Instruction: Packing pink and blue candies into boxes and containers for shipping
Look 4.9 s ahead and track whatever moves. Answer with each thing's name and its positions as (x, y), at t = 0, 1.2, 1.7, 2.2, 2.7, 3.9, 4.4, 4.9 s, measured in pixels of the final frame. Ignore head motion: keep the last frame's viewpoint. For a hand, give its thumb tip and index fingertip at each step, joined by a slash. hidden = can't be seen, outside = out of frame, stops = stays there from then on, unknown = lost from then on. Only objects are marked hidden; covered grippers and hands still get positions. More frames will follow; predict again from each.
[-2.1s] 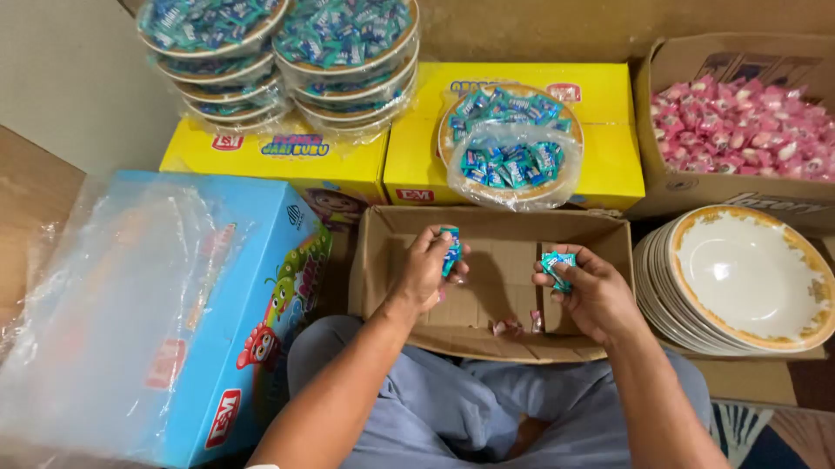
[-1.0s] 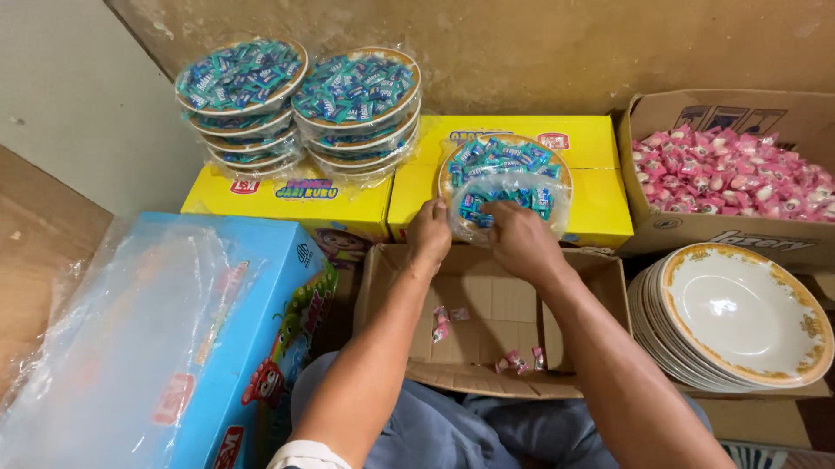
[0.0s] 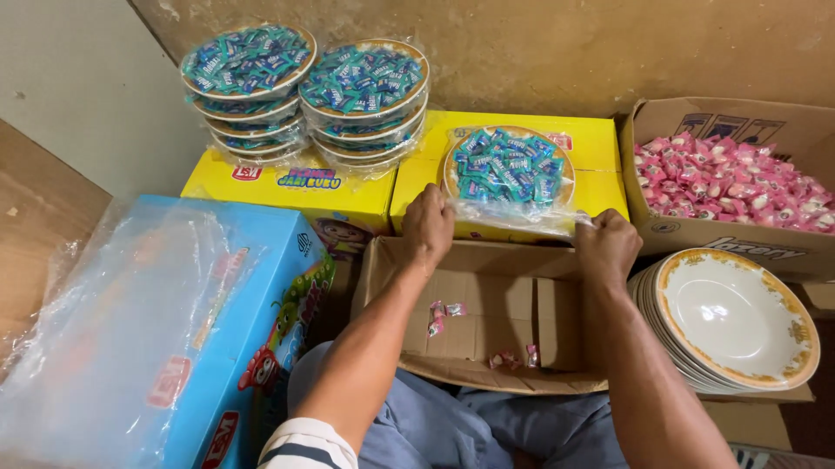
gold-rimmed plate of blue candies: (509, 175) (509, 175) (509, 175) (509, 175) (509, 175) (509, 198) (510, 211) (462, 280)
clear plastic bag: (510, 193) (509, 212) (505, 207) (511, 215) (505, 235) (504, 213) (510, 216) (463, 277)
left hand: (447, 209)/(440, 209) (437, 238)/(437, 231) (454, 256)/(451, 242) (438, 256)/(432, 259) (427, 326)/(431, 314) (453, 202)/(448, 207) (430, 287)/(471, 291) (390, 281)/(375, 242)
right hand: (586, 224)/(594, 234) (567, 268)/(575, 260) (566, 274)/(567, 263) (600, 284)/(607, 284) (583, 341)/(577, 330) (545, 231)/(559, 223) (556, 261)/(569, 237) (524, 318)/(517, 293)

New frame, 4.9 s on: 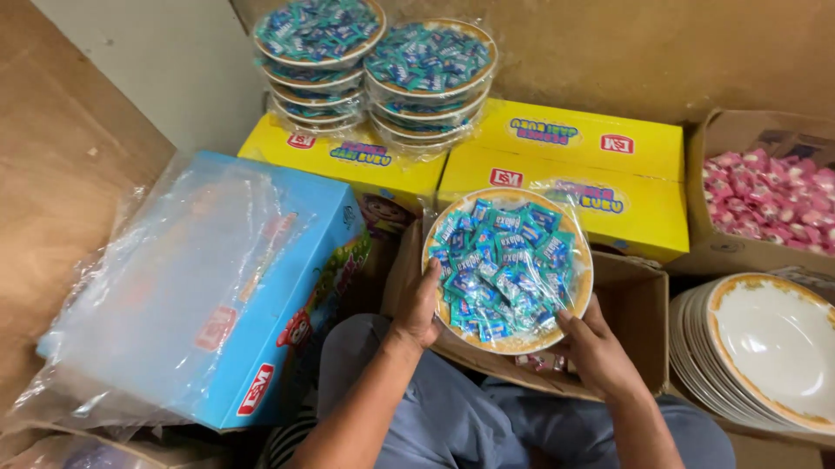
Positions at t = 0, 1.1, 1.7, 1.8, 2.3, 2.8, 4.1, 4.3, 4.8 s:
gold-rimmed plate of blue candies: (508, 270) (458, 4) (440, 38) (439, 34) (428, 55) stops
clear plastic bag: (508, 267) (459, 7) (443, 39) (441, 35) (427, 57) stops
empty gold-rimmed white plate: (783, 352) (783, 352) (783, 352) (783, 352) (783, 352) (785, 338) (563, 165) (559, 160) (555, 165)
nearly empty cardboard box: (548, 332) (548, 332) (548, 332) (548, 332) (548, 332) (548, 332) (548, 332) (548, 332) (531, 306)
left hand: (439, 263)/(424, 222) (376, 32)/outside (423, 69)/(389, 42) (422, 69)/(391, 39) (577, 263)/(580, 242) (699, 313)/(697, 297) (499, 176)/(491, 159) (496, 169)/(489, 154) (410, 294)/(394, 276)
right hand: (567, 316)/(560, 290) (513, 29)/outside (471, 64)/(511, 26) (479, 62)/(509, 26) (722, 291)/(730, 271) outside (623, 201)/(637, 181) (617, 192)/(631, 177) (674, 367)/(688, 364)

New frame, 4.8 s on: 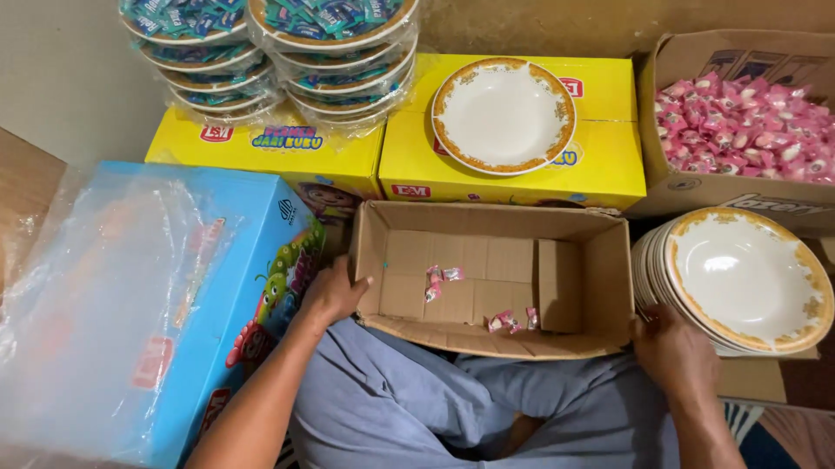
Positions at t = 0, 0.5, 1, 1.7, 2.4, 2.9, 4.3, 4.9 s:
nearly empty cardboard box: (492, 279) (495, 280) (517, 278) outside outside outside outside outside
cardboard box of pink candies: (744, 128) (744, 128) (744, 128) (744, 128) (744, 128) (744, 128) outside outside
left hand: (365, 282)/(346, 264) (350, 291)/(349, 280) (332, 295)/(329, 277) (545, 348)/(530, 285) outside outside (705, 162)/(677, 127) (716, 162)/(705, 120)
right hand: (638, 322)/(651, 316) (625, 332)/(635, 316) (698, 355)/(712, 332) outside outside outside outside outside

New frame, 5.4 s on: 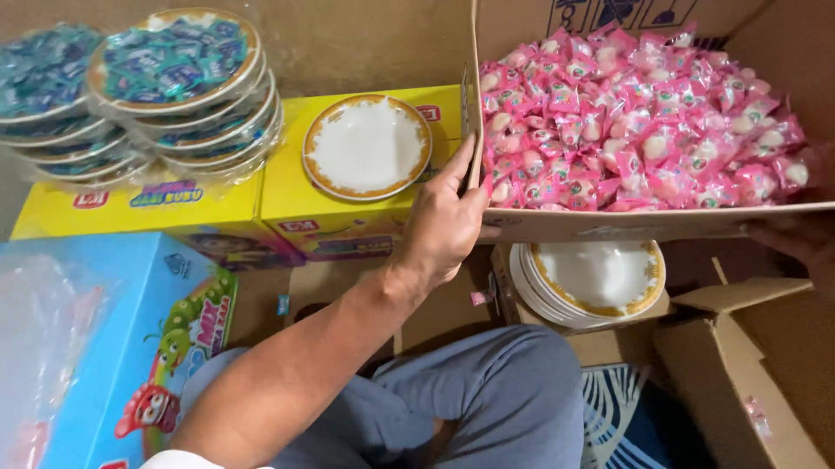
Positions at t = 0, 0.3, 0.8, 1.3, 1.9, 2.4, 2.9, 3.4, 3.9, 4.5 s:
cardboard box of pink candies: (646, 117) (499, 237) (318, 392) (334, 355) (339, 356) (339, 340) (337, 330) (364, 319) (375, 315) (373, 313)
left hand: (493, 189)/(489, 132) (322, 345)/(326, 262) outside/(207, 406) (208, 431)/(213, 362) (204, 443)/(210, 372) (225, 430)/(220, 367) (233, 424)/(226, 368) (251, 386)/(242, 362) (256, 384)/(243, 365) (260, 374)/(253, 360)
right hand: (760, 236)/(753, 215) (719, 285)/(708, 278) (518, 419)/(539, 369) (494, 405)/(523, 374) (537, 366)/(517, 316) (511, 374)/(488, 316) (514, 368)/(496, 339) (504, 329)/(518, 324) (492, 323)/(500, 314) (497, 319)/(505, 307)

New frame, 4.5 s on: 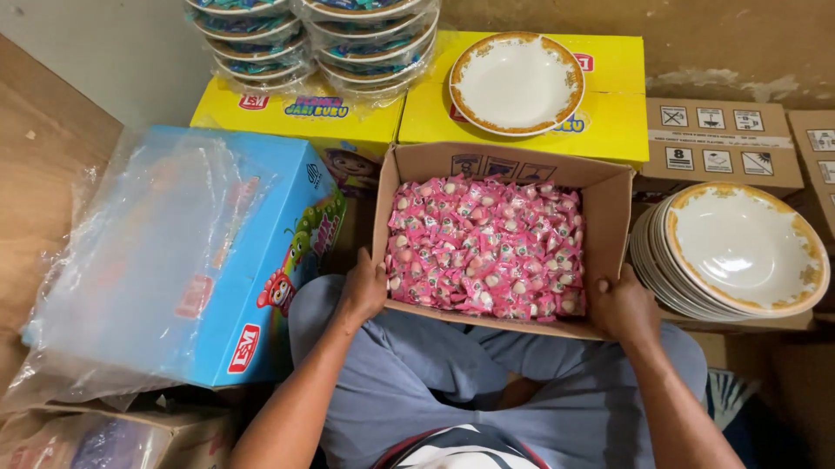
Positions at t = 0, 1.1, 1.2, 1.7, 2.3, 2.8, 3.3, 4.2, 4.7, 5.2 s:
clear plastic bag: (146, 250) (146, 250) (146, 250) (146, 250) (146, 250) (135, 240) (142, 233) (479, 199) (468, 194) (465, 166)
left hand: (381, 268)/(373, 257) (381, 261)/(375, 259) (382, 260)/(375, 258) (379, 260)/(373, 255) (350, 239)/(342, 227) (198, 205)/(177, 198) (196, 216)/(206, 216) (437, 253)/(431, 253) (434, 287)/(436, 258) (409, 243)/(413, 235)
right hand: (606, 285)/(615, 277) (607, 299)/(614, 263) (605, 297)/(609, 269) (607, 296)/(610, 273) (621, 287)/(610, 278) (615, 261)/(610, 244) (539, 270)/(535, 261) (565, 176)/(558, 157) (524, 197)/(548, 168) (548, 120)/(558, 140)

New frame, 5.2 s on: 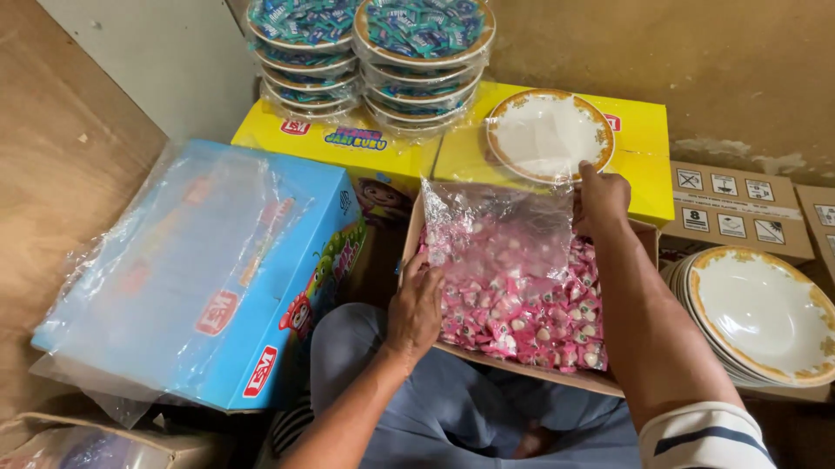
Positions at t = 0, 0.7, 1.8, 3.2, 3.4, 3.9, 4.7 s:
empty gold-rimmed white plate: (549, 135) (775, 168) (556, 259) (517, 225) (528, 217) (541, 186) (537, 159)
clear plastic bag: (502, 208) (569, 179) (531, 172) (522, 165) (529, 164) (534, 177) (539, 162)
left hand: (441, 280)/(445, 272) (468, 214)/(465, 211) (479, 255)/(484, 223) (444, 233)/(436, 215) (465, 246)/(447, 209) (500, 201)/(503, 201) (529, 219)/(530, 221)
right hand: (574, 166)/(581, 185) (779, 249)/(830, 245) (613, 289)/(616, 267) (589, 243)/(588, 241) (604, 237)/(603, 247) (583, 222)/(581, 231) (548, 227)/(548, 235)

